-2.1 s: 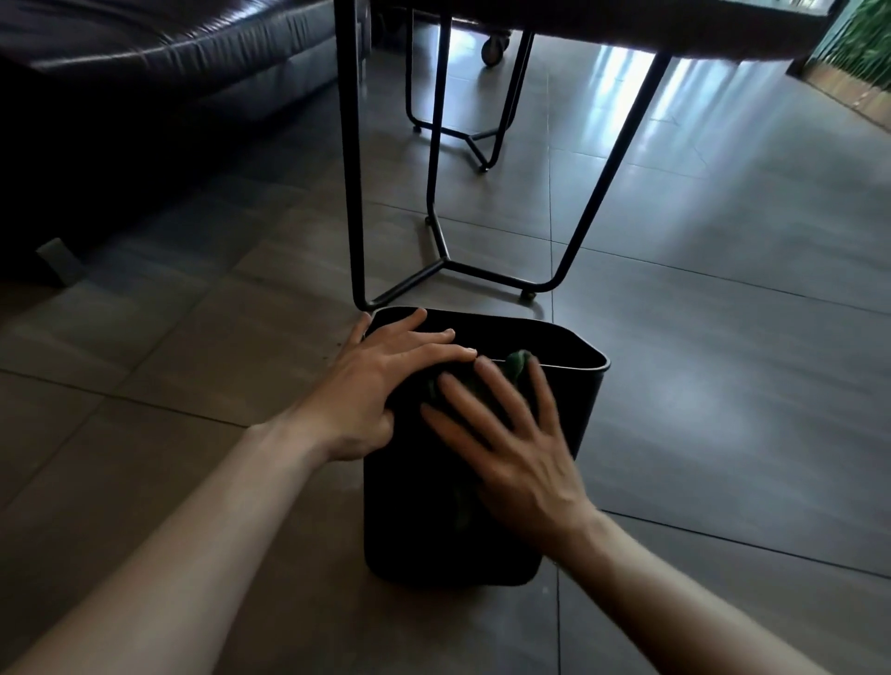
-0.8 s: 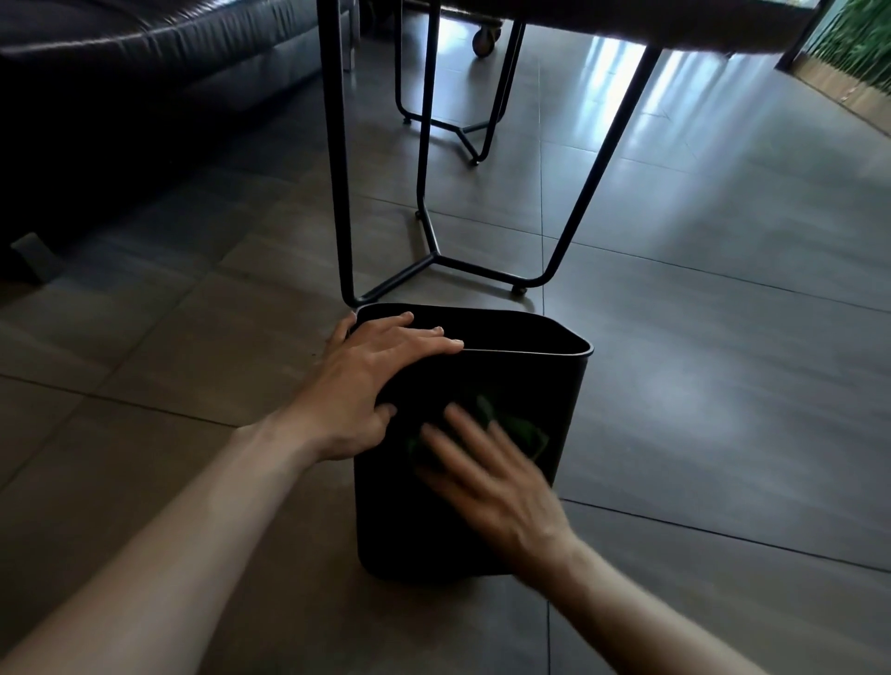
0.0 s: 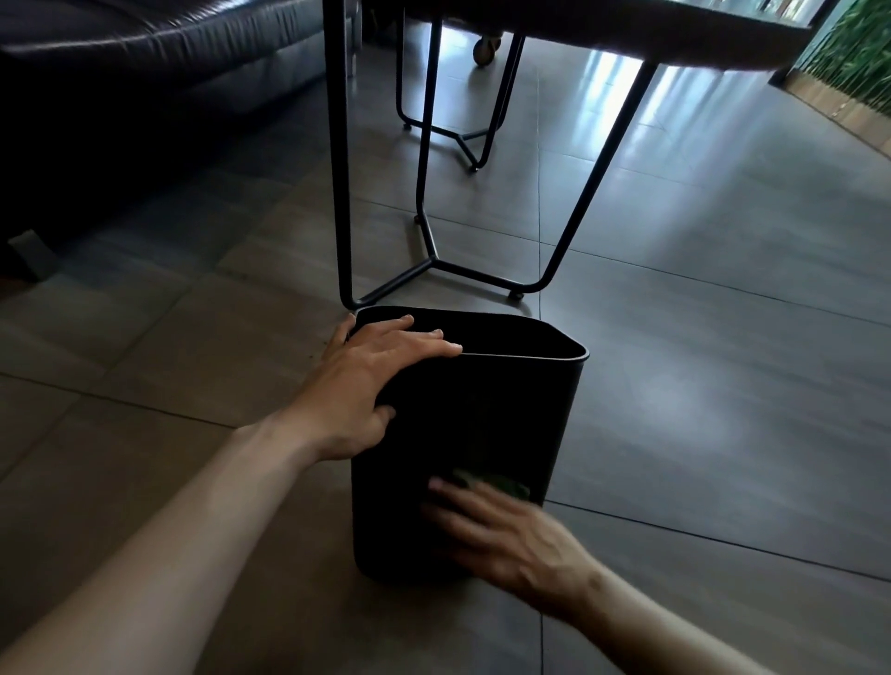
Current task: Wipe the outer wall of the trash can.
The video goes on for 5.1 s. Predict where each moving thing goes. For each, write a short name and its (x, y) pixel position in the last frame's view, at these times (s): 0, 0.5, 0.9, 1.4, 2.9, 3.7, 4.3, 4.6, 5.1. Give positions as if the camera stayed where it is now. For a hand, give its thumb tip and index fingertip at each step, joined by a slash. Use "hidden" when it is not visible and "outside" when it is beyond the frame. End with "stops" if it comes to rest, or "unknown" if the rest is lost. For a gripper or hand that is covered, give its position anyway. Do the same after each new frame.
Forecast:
black trash can: (455, 440) (457, 441) (456, 439) (456, 440) (455, 443) (458, 446) (464, 461) (440, 469) (451, 474)
green rag: (480, 501) (488, 507) (478, 474) (465, 433) (492, 420) (494, 402) (683, 409) (614, 412) (601, 440)
left hand: (385, 410)/(456, 341) (387, 408)/(456, 339) (385, 408)/(456, 337) (381, 408)/(455, 338) (426, 427)/(458, 338) (424, 423)/(456, 343) (404, 444)/(451, 364) (366, 439)/(397, 368) (402, 392)/(424, 303)
right hand: (454, 549)/(429, 536) (459, 555)/(431, 547) (443, 514)/(420, 499) (436, 476)/(413, 453) (477, 463)/(458, 421) (490, 441)/(469, 407) (653, 406)/(698, 380) (602, 430)/(569, 363) (535, 411)/(546, 398)

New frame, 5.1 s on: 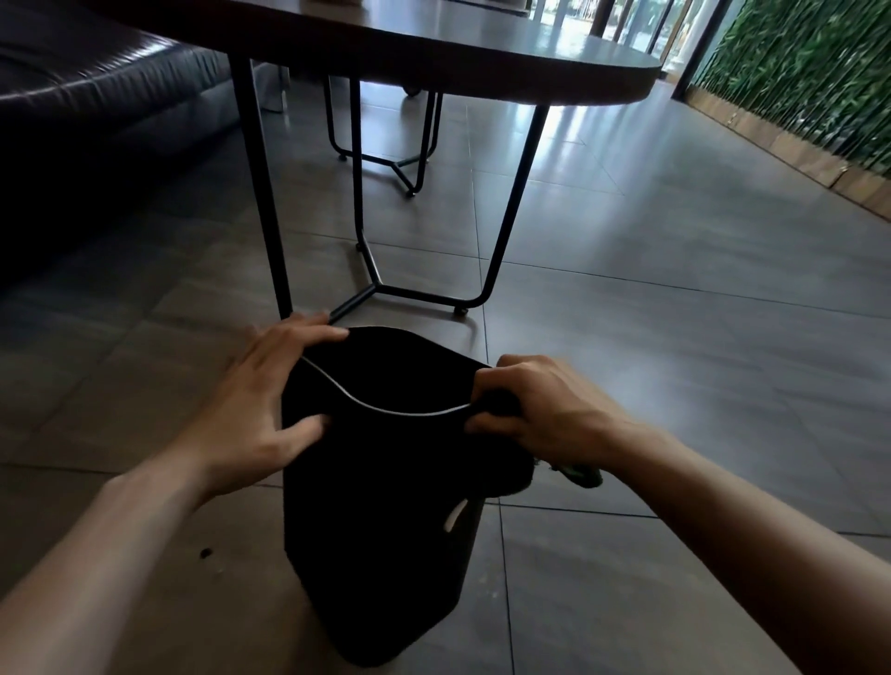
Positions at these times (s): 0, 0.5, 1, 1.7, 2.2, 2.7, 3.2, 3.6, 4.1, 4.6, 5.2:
black trash can: (387, 490) (374, 472) (355, 465) (356, 468) (358, 465) (357, 464) (345, 465) stops
green rag: (522, 438) (462, 399) (396, 405) (400, 477) (402, 386) (387, 419) (399, 546) (383, 403) (383, 359) (375, 432) (371, 398)
left hand: (333, 418)/(346, 333) (387, 406)/(403, 341) (334, 380)/(350, 328) (335, 388)/(352, 332) (337, 386)/(359, 332) (331, 376)/(341, 336) (321, 381)/(328, 335) (318, 381)/(325, 335) (322, 383)/(331, 335) (321, 389)/(332, 342) (320, 395)/(332, 348)
right hand: (462, 420)/(472, 407) (431, 382)/(435, 340) (355, 499)/(352, 422) (366, 537)/(345, 523) (389, 432)/(372, 395) (392, 460)/(368, 443) (378, 606)/(373, 596) (361, 465)/(343, 431) (379, 392)/(361, 352) (381, 472)/(361, 462) (382, 435)/(360, 418)

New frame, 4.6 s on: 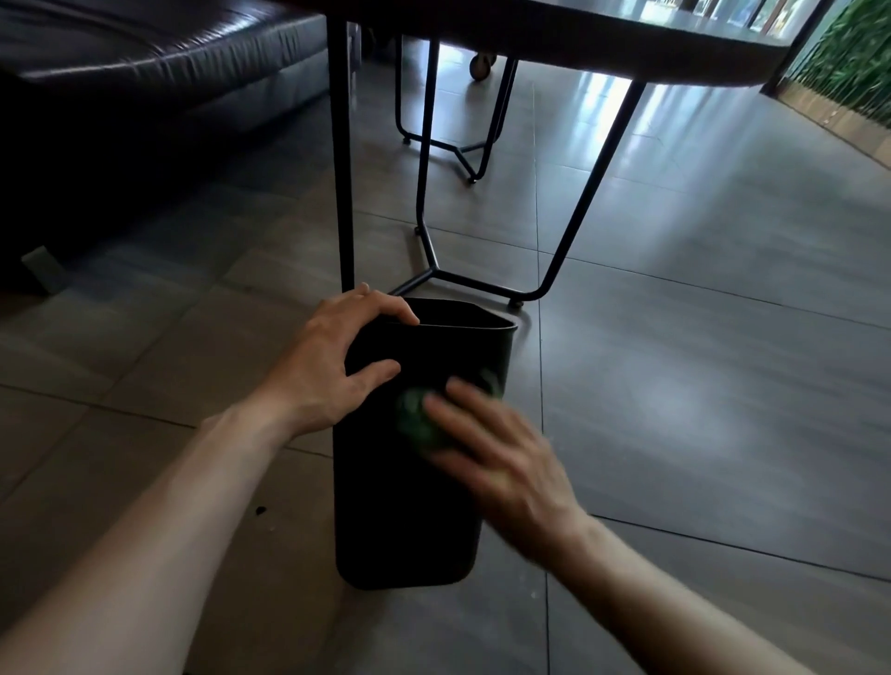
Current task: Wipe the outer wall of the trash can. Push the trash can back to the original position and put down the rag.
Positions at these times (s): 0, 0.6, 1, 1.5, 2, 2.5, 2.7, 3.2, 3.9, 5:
black trash can: (414, 443) (413, 442) (416, 440) (398, 447) (384, 454) (397, 423) (452, 424) (490, 435) (478, 433) (475, 443)
green rag: (443, 415) (444, 380) (458, 524) (602, 387) (550, 392) (540, 421) (594, 427) (658, 411) (624, 362) (678, 356)
left hand: (394, 365)/(411, 319) (392, 371)/(411, 325) (393, 372)/(412, 328) (366, 378)/(390, 338) (287, 406)/(315, 386) (297, 325)/(300, 344) (358, 322)/(389, 365) (411, 357)/(417, 380) (477, 376)/(411, 319) (661, 433)/(660, 280)
right hand: (446, 455)/(427, 443) (451, 418)/(432, 398) (431, 559)/(432, 560) (597, 389)/(605, 349) (523, 359)/(525, 356) (527, 410)/(536, 398) (583, 412)/(592, 400) (646, 387)/(651, 368) (602, 404)/(604, 356) (682, 398)/(708, 327)

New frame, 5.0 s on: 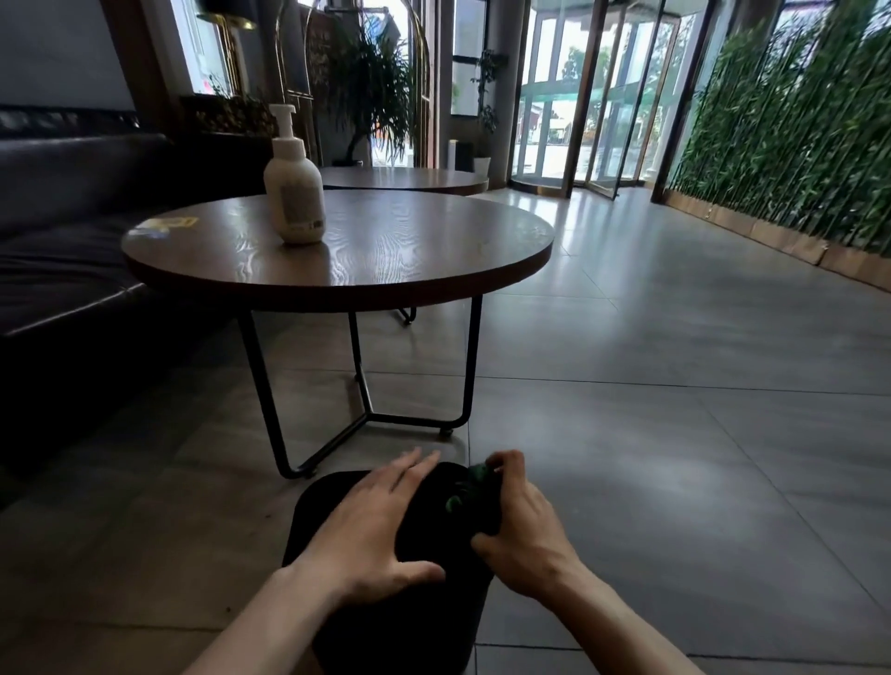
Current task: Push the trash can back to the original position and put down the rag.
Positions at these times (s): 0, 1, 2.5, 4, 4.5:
green rag: (471, 501) (403, 504) hidden (461, 150) (443, 197)
left hand: (448, 573)/(441, 448) (373, 528)/(403, 478) unknown
right hand: (480, 535)/(487, 474) (428, 518)/(418, 484) unknown

